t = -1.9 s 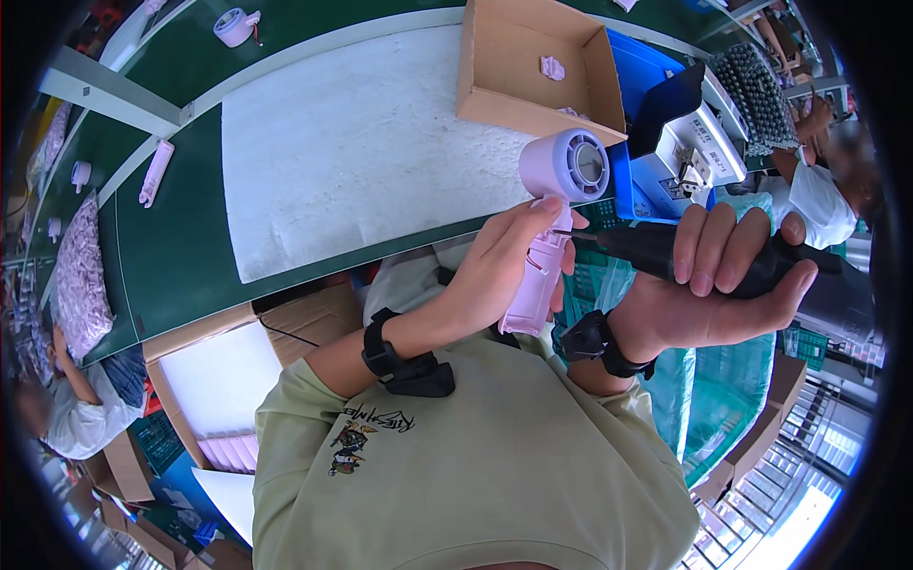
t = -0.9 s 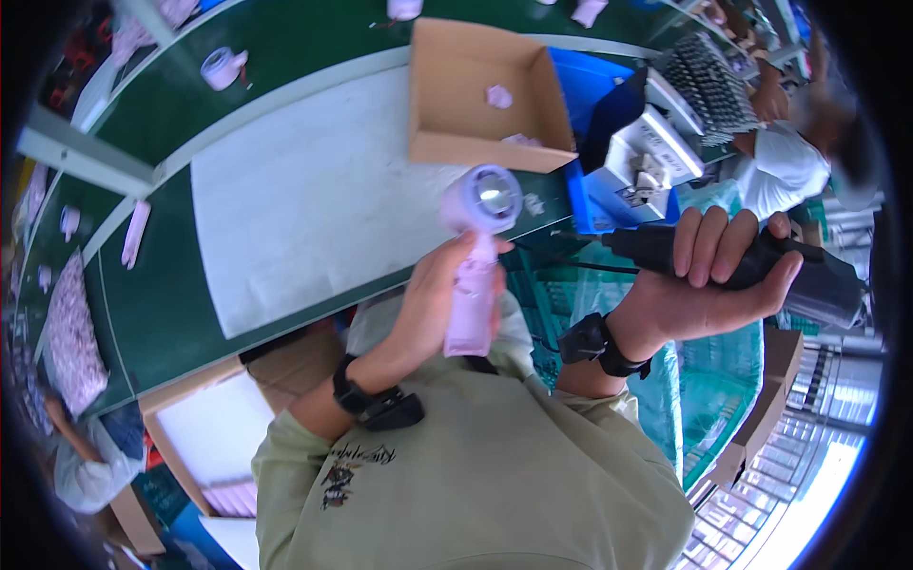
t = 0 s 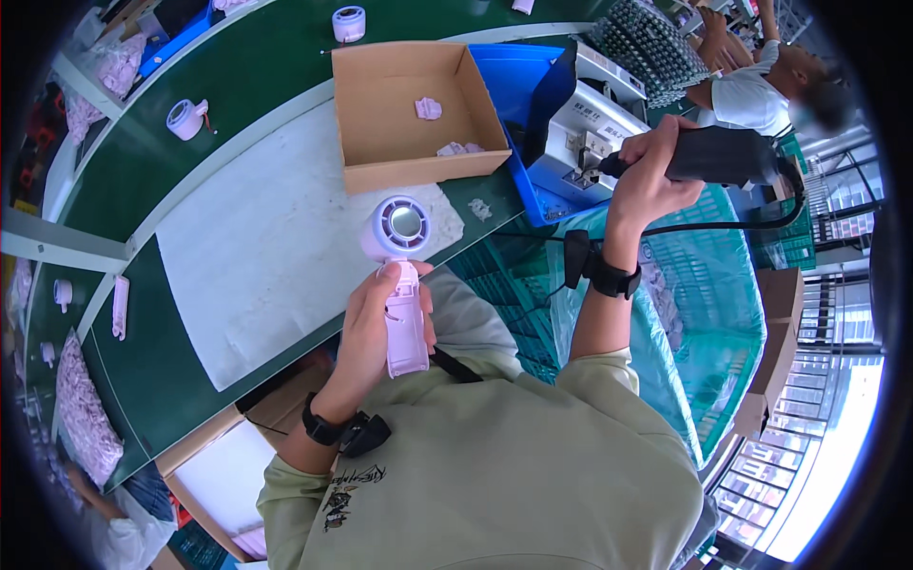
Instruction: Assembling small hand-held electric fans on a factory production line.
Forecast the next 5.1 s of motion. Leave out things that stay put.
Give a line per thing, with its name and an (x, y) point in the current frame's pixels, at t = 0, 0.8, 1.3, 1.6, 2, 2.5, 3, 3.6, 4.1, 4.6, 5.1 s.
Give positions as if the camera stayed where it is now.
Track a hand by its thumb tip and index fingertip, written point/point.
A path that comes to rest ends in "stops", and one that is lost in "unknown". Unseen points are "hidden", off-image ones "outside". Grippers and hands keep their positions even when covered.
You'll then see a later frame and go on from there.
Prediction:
lilac hand-held fan: (402, 282) (442, 258) (434, 260) (436, 263) (420, 255) (208, 129) (213, 41) stops
black electric screwdriver: (696, 157) (623, 251) (578, 269) (569, 279) (531, 257) (699, 149) (670, 117) (589, 37) stops
round lilac fan head with wire: (185, 120) (185, 120) (185, 120) (185, 120) (185, 120) (185, 120) (242, 47) (293, 295) (266, 239) (358, 204) (368, 182)
pink fan handle shell: (120, 308) (120, 308) (120, 308) (120, 308) (120, 308) (120, 308) (120, 308) (120, 308) (120, 308) (148, 320) (185, 326)
left hand: (389, 264)/(430, 272) (437, 229)/(477, 244) (429, 229)/(473, 244) (431, 234)/(473, 245) (413, 225)/(458, 239) (212, 115)/(210, 127) (277, 59)/(252, 58) (334, 300)/(356, 249) (237, 318)/(238, 301) (135, 310)/(130, 293) (206, 316)/(199, 298)
right hand: (671, 115)/(666, 121) (702, 189)/(672, 153) (675, 196)/(638, 157) (661, 204)/(627, 169) (637, 182)/(587, 162) (680, 144)/(666, 123) (641, 126)/(642, 115) (368, 282)/(353, 201) (339, 237)/(342, 170) (388, 234)/(415, 163) (389, 215)/(413, 148)

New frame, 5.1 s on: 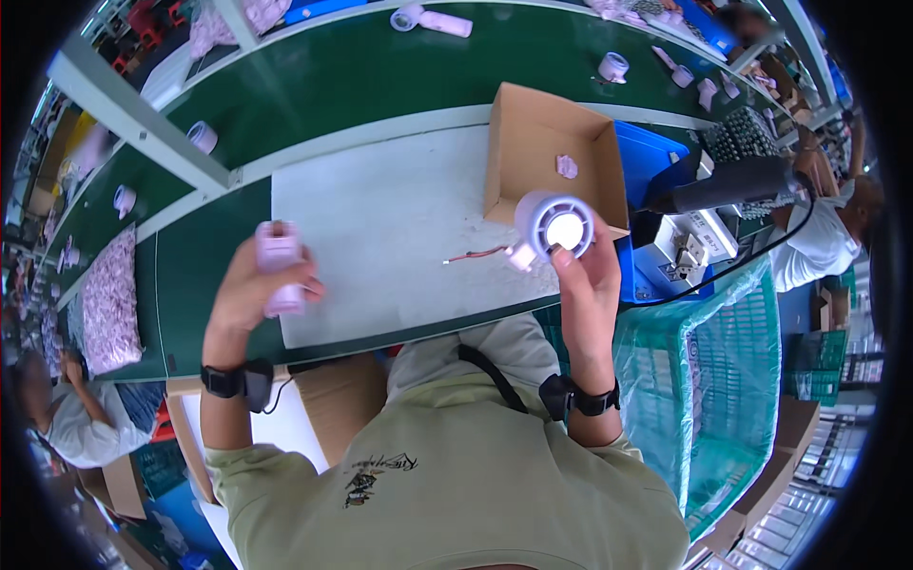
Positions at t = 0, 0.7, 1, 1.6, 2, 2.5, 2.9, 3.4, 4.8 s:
black electric screwdriver: (730, 185) (730, 185) (730, 185) (730, 185) (730, 185) (730, 185) (734, 184) (780, 288) (692, 318)
round lilac fan head with wire: (556, 228) (435, 240) (410, 240) (426, 242) (464, 288) (496, 319) (456, 222) (539, 237) (557, 260)
pink fan handle shell: (281, 268) (425, 328) (428, 321) (453, 332) (468, 371) (494, 355) (456, 327) (491, 326) (534, 344)
small pink plastic cover piece: (566, 167) (565, 170) (568, 168) (452, 288) (452, 283) (453, 276) (453, 270) (491, 283) (551, 303)
left hand: (313, 269)/(308, 249) (422, 292)/(477, 283) (406, 278)/(478, 262) (459, 315)/(487, 286) (451, 339)/(473, 308) (445, 349)/(478, 303) (422, 251)/(480, 264) (488, 265)/(524, 291) (548, 278)/(566, 308)
right hand: (544, 256)/(572, 205) (560, 160)/(568, 153) (565, 167)/(576, 158) (477, 317)/(465, 287) (490, 354)/(485, 329) (474, 353)/(467, 336) (718, 168)/(720, 160) (769, 254)/(780, 246) (676, 290)/(705, 258)

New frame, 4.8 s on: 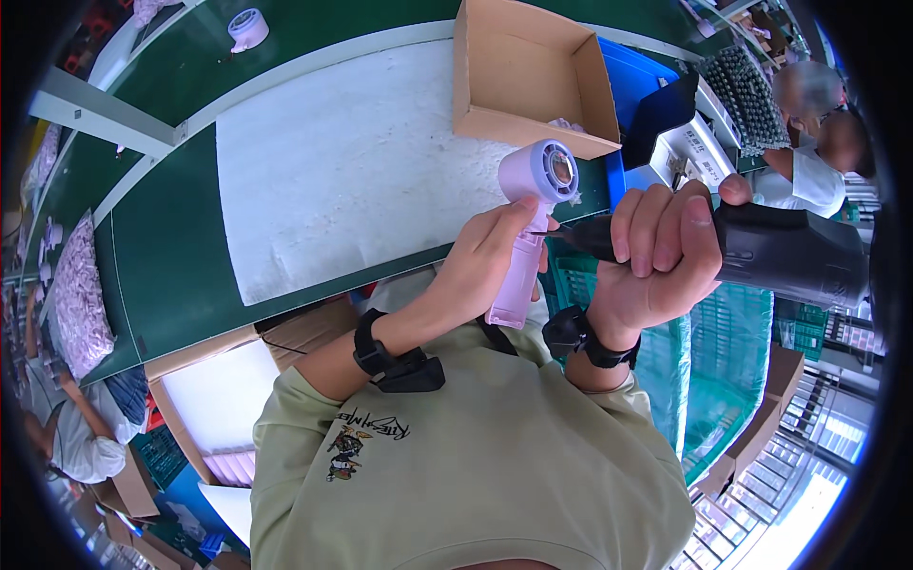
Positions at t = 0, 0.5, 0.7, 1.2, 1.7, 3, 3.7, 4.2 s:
black electric screwdriver: (722, 244) (728, 252) (732, 274) (726, 263) (750, 207) (718, 133) (719, 121) (755, 125)
round lilac fan head with wire: (539, 172) (543, 168) (549, 168) (534, 156) (344, 55) outside stops
pink fan handle shell: (518, 275) (523, 272) (530, 280) (522, 272) (335, 125) outside stops
left hand: (529, 197)/(552, 232) (530, 196)/(556, 229) (537, 200)/(560, 232) (528, 192)/(553, 221) (340, 72)/(358, 96) unknown
right hand: (694, 209)/(726, 173) (713, 218)/(737, 193) (714, 235)/(736, 214) (715, 234)/(741, 212) (737, 204)/(731, 158) (713, 129)/(716, 110) (685, 130)/(694, 108) (687, 162)/(738, 154)

